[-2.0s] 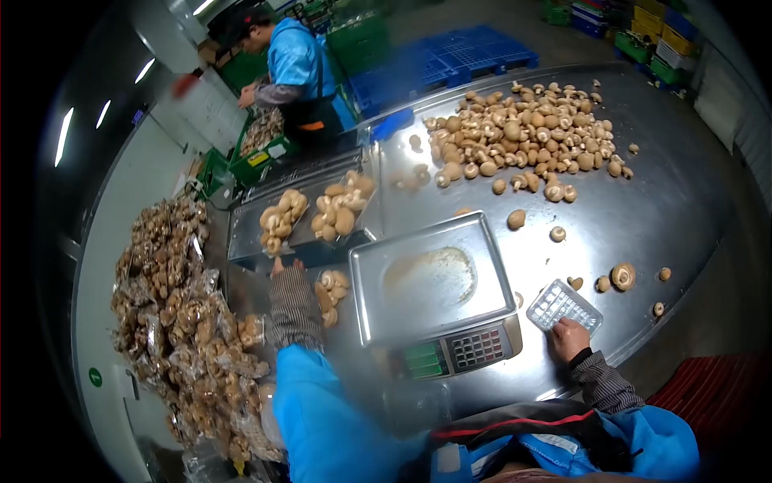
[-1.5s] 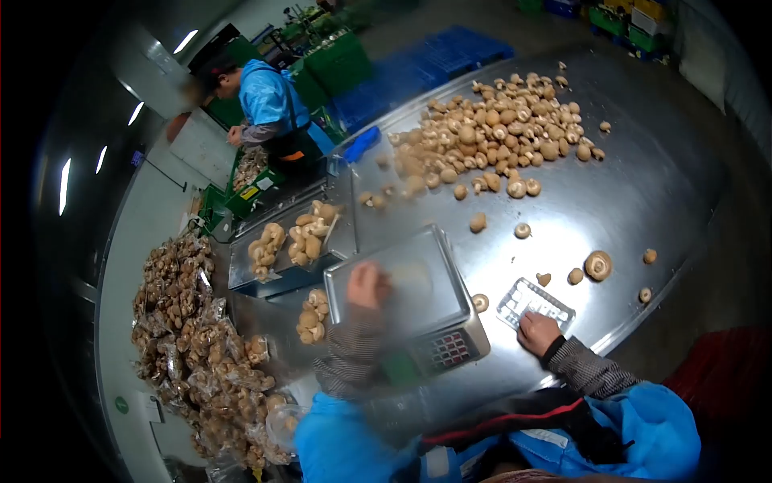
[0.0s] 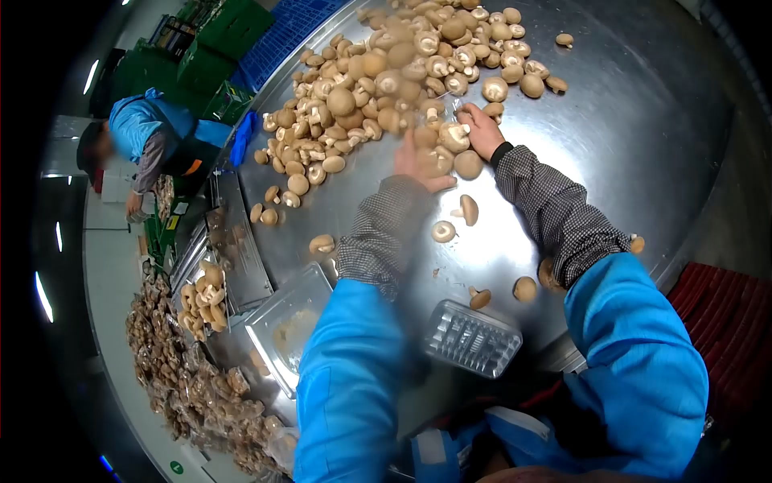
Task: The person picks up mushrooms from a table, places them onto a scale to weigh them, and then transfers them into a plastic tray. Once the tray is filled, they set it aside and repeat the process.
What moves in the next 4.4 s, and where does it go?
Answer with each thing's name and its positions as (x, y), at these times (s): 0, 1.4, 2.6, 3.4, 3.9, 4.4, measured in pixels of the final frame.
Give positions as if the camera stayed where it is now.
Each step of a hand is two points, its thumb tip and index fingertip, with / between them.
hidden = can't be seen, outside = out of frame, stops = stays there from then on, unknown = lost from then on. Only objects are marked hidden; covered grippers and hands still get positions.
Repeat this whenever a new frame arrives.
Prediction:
clear plastic tray of mushrooms: (444, 142) (328, 319) (314, 336) (307, 340) (313, 341) (315, 338)
stack of empty clear plastic trays: (473, 339) (473, 339) (473, 339) (465, 348) (460, 354) (472, 322)
left hand: (452, 185)/(407, 128) (311, 327)/(307, 309) (336, 365)/(292, 343) (310, 361)/(277, 345) (277, 382)/(270, 369) (320, 372)/(313, 359)
right hand: (460, 114)/(455, 109) (354, 341)/(357, 325) (302, 343)/(290, 331) (309, 348)/(298, 338) (413, 363)/(423, 357) (457, 373)/(466, 371)

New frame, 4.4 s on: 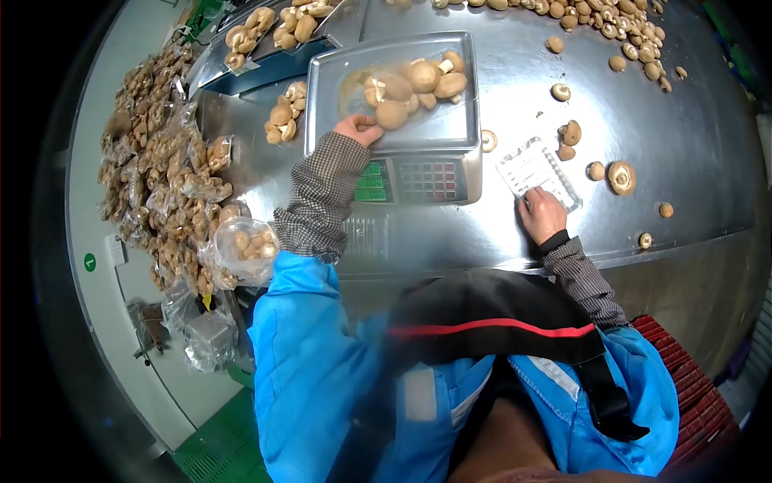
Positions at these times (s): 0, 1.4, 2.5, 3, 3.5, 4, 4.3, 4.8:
clear plastic tray of mushrooms: (414, 89) (266, 111) (253, 120) stops
clear plastic tray of mushrooms: hidden hidden hidden (516, 179) (639, 162) (660, 85) (591, 38) (597, 58)
left hand: (381, 132)/(372, 123) (261, 147)/(252, 141) (240, 149)/(237, 150) (497, 150)/(494, 138) (579, 68)/(563, 49) (569, 31)/outside (591, 48)/(559, 3) (607, 72)/(582, 32)
right hand: (524, 201)/(532, 205) (520, 202)/(526, 205) (523, 202)/(529, 200) (513, 207)/(525, 204) (651, 133)/(647, 128) (669, 77)/(667, 74) (613, 43)/(609, 39) (616, 66)/(604, 60)

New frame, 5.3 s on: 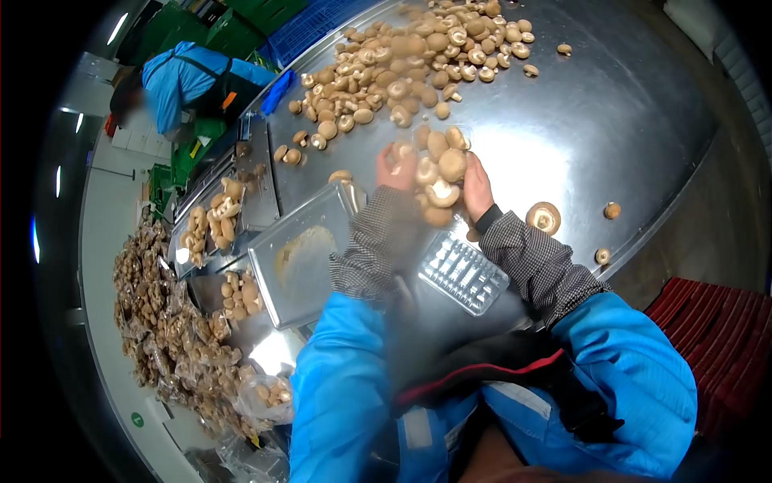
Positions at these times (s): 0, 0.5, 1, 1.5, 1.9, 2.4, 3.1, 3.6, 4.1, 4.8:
clear plastic tray of mushrooms: (437, 173) (336, 240) (317, 255) (328, 244) (320, 248) (309, 259) (312, 259) (321, 259) stops
left hand: (414, 158)/(391, 146) (315, 228)/(301, 207) (301, 257)/(283, 235) (342, 277)/(315, 251) (326, 280)/(297, 247) (326, 276)/(285, 254) (324, 282)/(278, 261) (336, 271)/(288, 253) (292, 308)/(284, 297) (324, 293)/(315, 291)
right hand: (467, 157)/(455, 152) (358, 235)/(360, 237) (342, 272)/(336, 254) (381, 206)/(380, 193) (397, 184)/(400, 168) (309, 244)/(300, 236) (289, 220)/(290, 211) (320, 225)/(324, 221) (412, 256)/(424, 249) (382, 261)/(393, 248)

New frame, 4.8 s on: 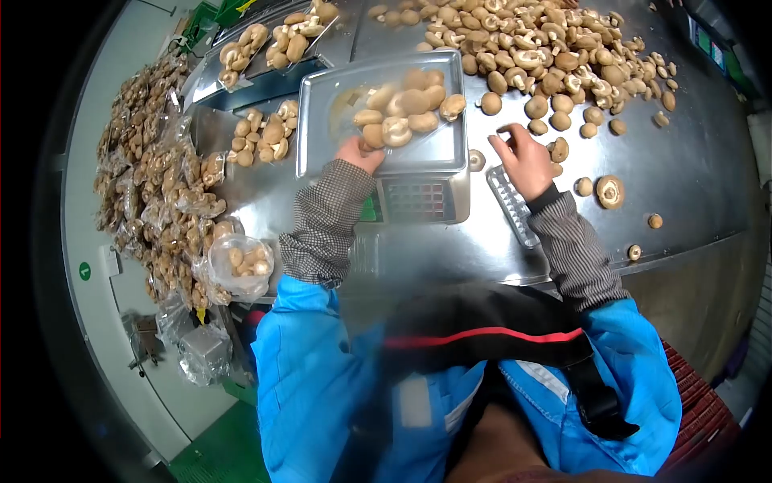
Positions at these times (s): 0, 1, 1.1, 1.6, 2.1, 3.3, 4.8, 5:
clear plastic tray of mushrooms: (404, 110) (401, 110) (399, 111) (397, 120) (359, 114) (247, 144) (255, 130) (250, 130)
stack of empty clear plastic trays: (513, 206) (513, 206) (513, 206) (526, 193) stops
left hand: (381, 155)/(367, 151) (377, 153)/(363, 148) (377, 152)/(363, 148) (360, 153)/(353, 137) (331, 160)/(320, 140) (252, 183)/(245, 179) (255, 166)/(246, 161) (251, 167)/(242, 161)
right hand: (491, 141)/(502, 137) (458, 122)/(443, 110) (455, 123)/(440, 109) (508, 205)/(519, 203) (508, 210)/(513, 213) stops

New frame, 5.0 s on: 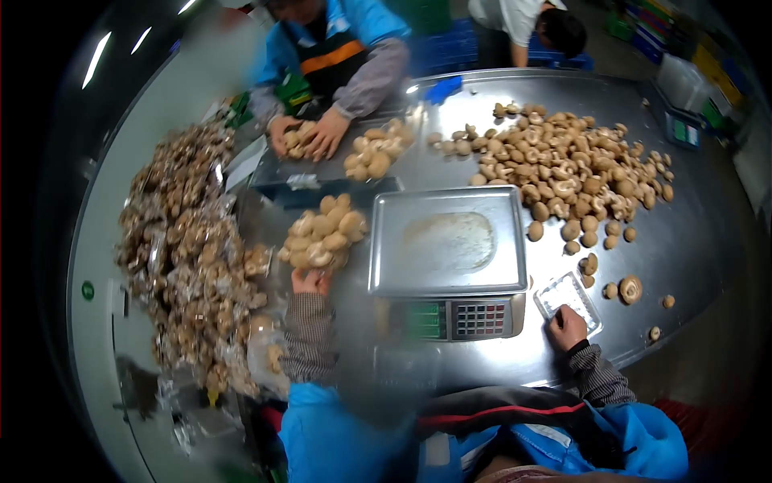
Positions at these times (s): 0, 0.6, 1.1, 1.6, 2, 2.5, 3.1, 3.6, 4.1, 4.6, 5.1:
clear plastic tray of mushrooms: (321, 234) (317, 229) (317, 226) (312, 202) (309, 173) (311, 151) stops
clear plastic tray of mushrooms: hidden hidden hidden hidden hidden hidden (598, 282) (639, 298) (602, 233) (617, 251) (605, 256)
left hand: (317, 270)/(305, 262) (317, 260)/(301, 253) (315, 258)/(301, 251) (305, 238)/(292, 232) (307, 202)/(291, 202) (335, 195)/(335, 192) (595, 278)/(594, 267) (588, 277)/(592, 222) (606, 250)/(588, 207) (626, 263)/(617, 219) (608, 240)/(592, 222)
right hand: (553, 322)/(560, 318) (554, 320)/(560, 317) (554, 320)/(560, 318) (554, 320)/(560, 318) (553, 319)/(559, 318) (564, 311)/(571, 309) (612, 292)/(613, 278) (651, 287)/(653, 283) (618, 222)/(616, 218) (631, 244)/(621, 238) (631, 249)/(622, 242)

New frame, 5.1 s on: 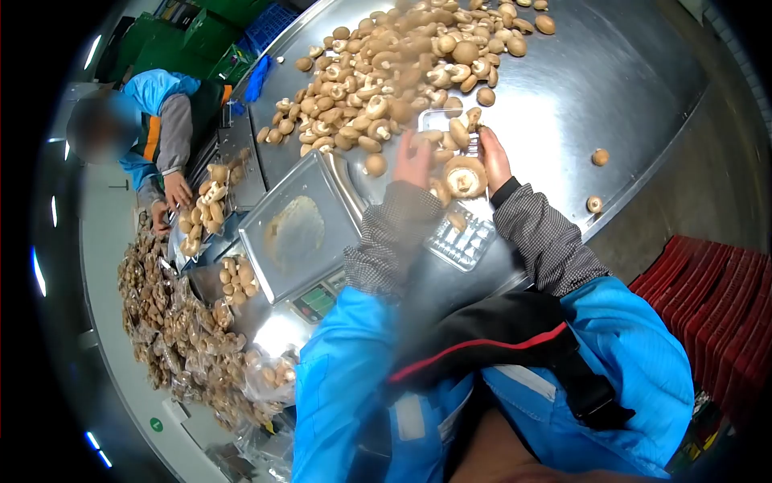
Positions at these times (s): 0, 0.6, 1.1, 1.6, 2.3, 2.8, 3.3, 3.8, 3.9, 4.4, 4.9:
clear plastic tray of mushrooms: (454, 155) (325, 222) (315, 228) (302, 225) (306, 232) (306, 232) (306, 232) (309, 234) (307, 240) (280, 253) (203, 268)
stack of empty clear plastic trays: (460, 235) (460, 235) (460, 235) (460, 235) (460, 235) (460, 235) (460, 235) (453, 220) (453, 220) (454, 220) (447, 221)
left hand: (429, 144)/(410, 129) (305, 207)/(299, 187) (287, 228)/(277, 209) (312, 240)/(271, 221) (272, 270)/(256, 258) (283, 293)/(280, 286) (306, 282)/(296, 279) (301, 269)/(293, 264) (297, 272)/(289, 264) (279, 286)/(271, 277) (216, 297)/(210, 294)
right hand: (482, 130)/(467, 127) (339, 211)/(344, 202) (369, 174)/(367, 159) (310, 206)/(309, 190) (375, 215)/(377, 208) (343, 476)/(318, 470) (429, 268)/(434, 254) (436, 256)/(443, 258) (436, 255)/(443, 258) (438, 255)/(442, 255) (434, 253)/(434, 249)

